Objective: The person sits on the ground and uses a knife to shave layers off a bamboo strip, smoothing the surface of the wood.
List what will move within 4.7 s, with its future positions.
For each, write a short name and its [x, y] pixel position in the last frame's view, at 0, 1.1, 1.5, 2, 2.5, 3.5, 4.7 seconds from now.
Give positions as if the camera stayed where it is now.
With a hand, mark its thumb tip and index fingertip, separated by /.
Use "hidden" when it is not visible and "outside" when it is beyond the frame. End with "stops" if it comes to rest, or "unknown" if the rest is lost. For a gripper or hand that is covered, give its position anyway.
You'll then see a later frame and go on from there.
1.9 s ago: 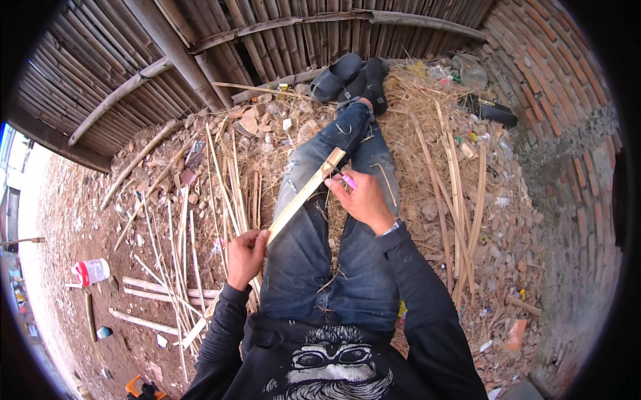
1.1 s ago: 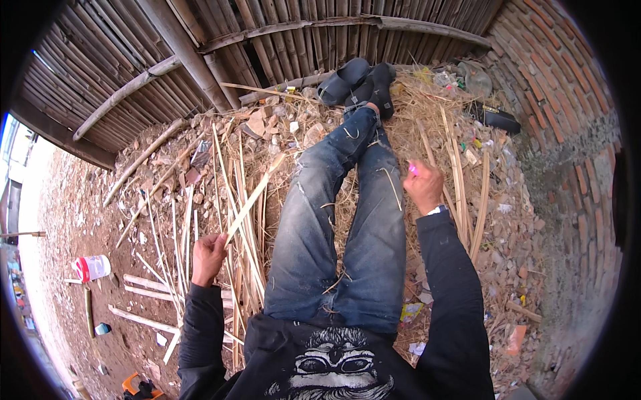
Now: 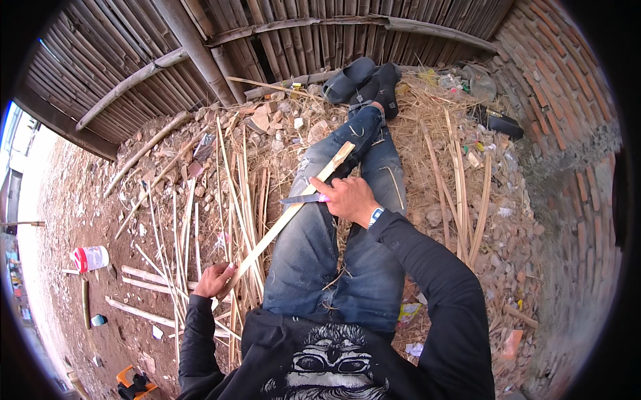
wide bamboo strip: [280, 224] [328, 189] [331, 187] [334, 182] [335, 176] [334, 184] [330, 185]
knife with pink handle: [317, 198] [365, 172] [374, 162] [331, 196] [295, 247] [324, 220] [375, 175]
left hand: [233, 267]/[232, 269] [269, 268]/[264, 254] [267, 264]/[264, 254] [271, 261]/[272, 255] [276, 252]/[284, 248] [268, 271]/[265, 261] [263, 269]/[255, 256]
right hand: [327, 197]/[314, 179] [366, 172]/[367, 181] [374, 162]/[372, 175] [334, 197]/[340, 206] [297, 247]/[310, 253] [329, 215]/[337, 225] [377, 173]/[379, 183]

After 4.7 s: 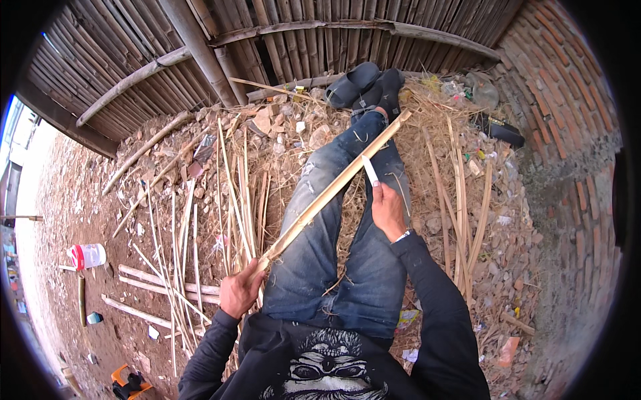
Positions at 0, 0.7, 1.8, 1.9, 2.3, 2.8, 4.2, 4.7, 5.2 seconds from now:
wide bamboo strip: [330, 191] [330, 192] [335, 188] [333, 186] [340, 172] [367, 166] [355, 170] [335, 192] [340, 192]
knife with pink handle: [376, 182] [375, 194] [344, 222] [338, 227] [356, 205] [351, 203] [402, 157] [387, 174] [404, 162]
left hand: [262, 275]/[254, 262] [261, 275]/[253, 260] [270, 272]/[261, 258] [270, 271]/[260, 257] [277, 261]/[267, 249] [289, 255]/[280, 239] [268, 265]/[259, 260] [259, 267]/[247, 267] [260, 264]/[249, 265]
right hand: [378, 180]/[380, 189] [378, 190]/[378, 202] [351, 218]/[355, 232] [342, 224]/[348, 238] [349, 207]/[352, 225] [332, 210]/[341, 211] [400, 156]/[396, 164] [388, 172]/[385, 182] [404, 161]/[401, 175]

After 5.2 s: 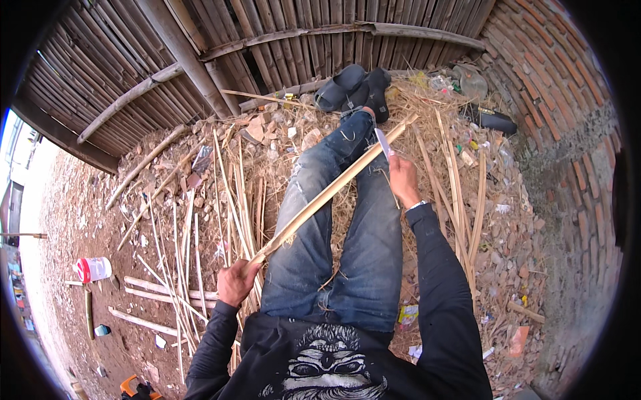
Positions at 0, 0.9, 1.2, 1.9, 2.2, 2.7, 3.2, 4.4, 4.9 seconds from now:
wide bamboo strip: [330, 191] [332, 186] [332, 183] [335, 172] [361, 171] [363, 156] [327, 150] [258, 149] [138, 129]
knife with pink handle: [390, 156] [360, 179] [341, 193] [333, 198] [372, 171] [348, 181] [331, 148] [267, 191] [254, 148]
left hand: [257, 265]/[247, 267] [263, 264]/[252, 269] [268, 260]/[256, 266] [275, 256]/[264, 258] [276, 255]/[266, 252] [300, 209]/[297, 211] [377, 253]/[374, 233] [270, 212]/[263, 195] [202, 149]/[195, 149]
right hand: [390, 155]/[389, 169] [361, 178]/[365, 196] [346, 186]/[349, 201] [327, 204]/[328, 221] [352, 169]/[355, 184] [329, 180]/[340, 197] [320, 148]/[331, 155] [257, 186]/[271, 180] [241, 158]/[259, 149]

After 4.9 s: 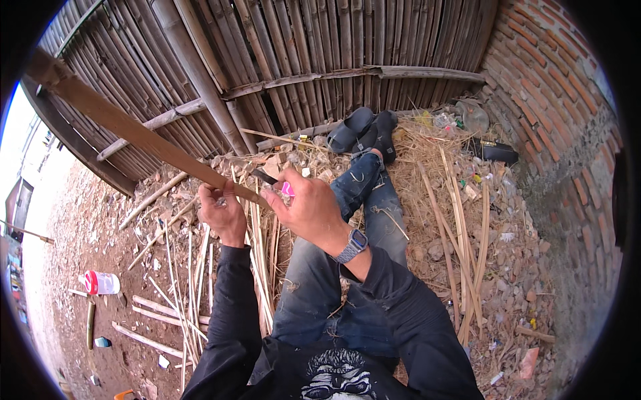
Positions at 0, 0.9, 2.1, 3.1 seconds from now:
wide bamboo strip: [175, 157] [285, 174] [223, 221] hidden
knife with pink handle: [280, 186] [425, 223] [381, 225] [446, 245]
left hand: [231, 183]/[224, 182] [352, 202]/[347, 190] [228, 315]/[226, 311] [258, 226]/[252, 213]
right hand: [269, 194]/[284, 186] [408, 233]/[422, 228] [366, 226]/[364, 230] [436, 241]/[433, 243]

